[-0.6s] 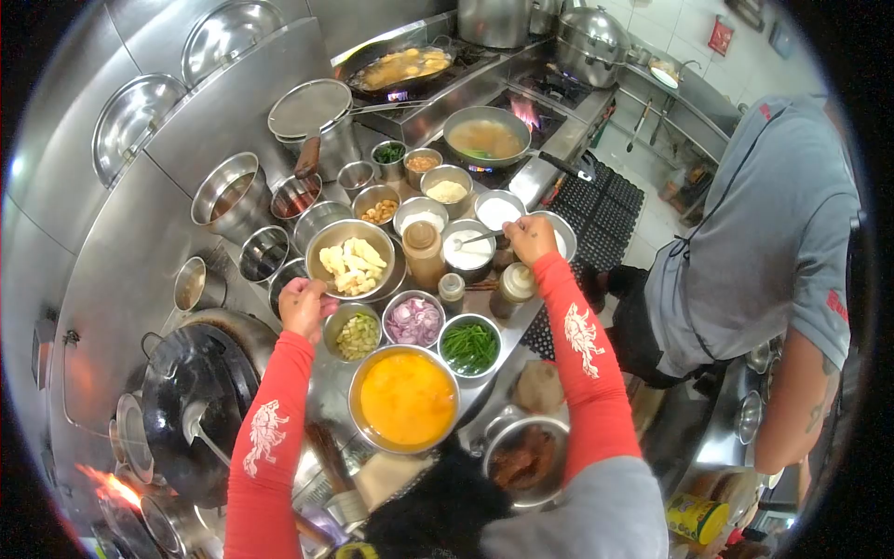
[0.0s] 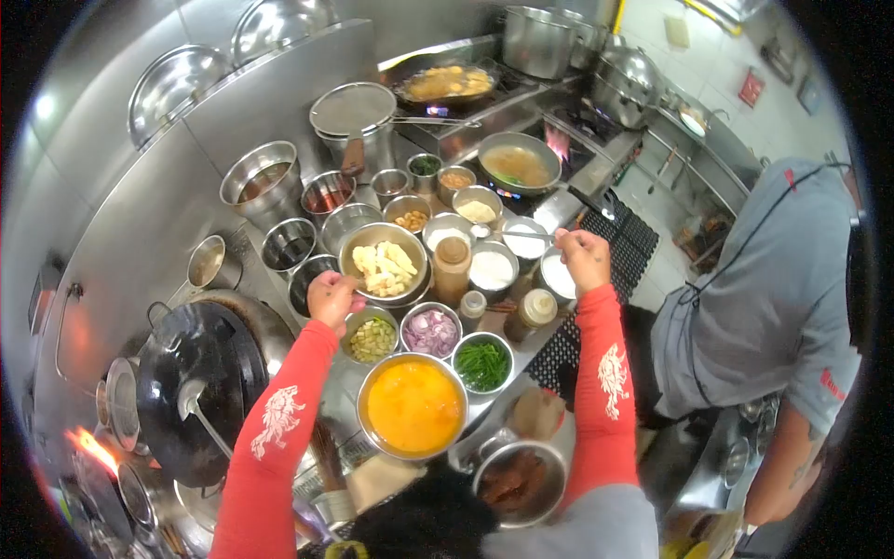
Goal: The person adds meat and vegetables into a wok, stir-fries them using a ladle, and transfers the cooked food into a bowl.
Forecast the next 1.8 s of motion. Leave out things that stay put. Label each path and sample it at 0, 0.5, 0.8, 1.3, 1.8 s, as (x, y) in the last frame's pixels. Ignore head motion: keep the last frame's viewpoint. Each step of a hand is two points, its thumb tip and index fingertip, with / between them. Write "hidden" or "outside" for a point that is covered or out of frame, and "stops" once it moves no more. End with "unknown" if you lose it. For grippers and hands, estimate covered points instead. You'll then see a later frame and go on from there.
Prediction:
steel bowl of pale yellow food chunks: (383, 261) (366, 261) (355, 264) (361, 262) (346, 269)
small metal seasoning spoon: (525, 233) (464, 222) (460, 223) (478, 213) (475, 212)
left hand: (355, 279)/(353, 281) (343, 279)/(340, 283) (333, 283)/(332, 288) (339, 280)/(336, 287) (322, 290)/(322, 294)
right hand: (559, 232)/(555, 246) (491, 203)/(498, 211) (485, 206)/(489, 215) (500, 202)/(504, 215) (495, 204)/(503, 217)

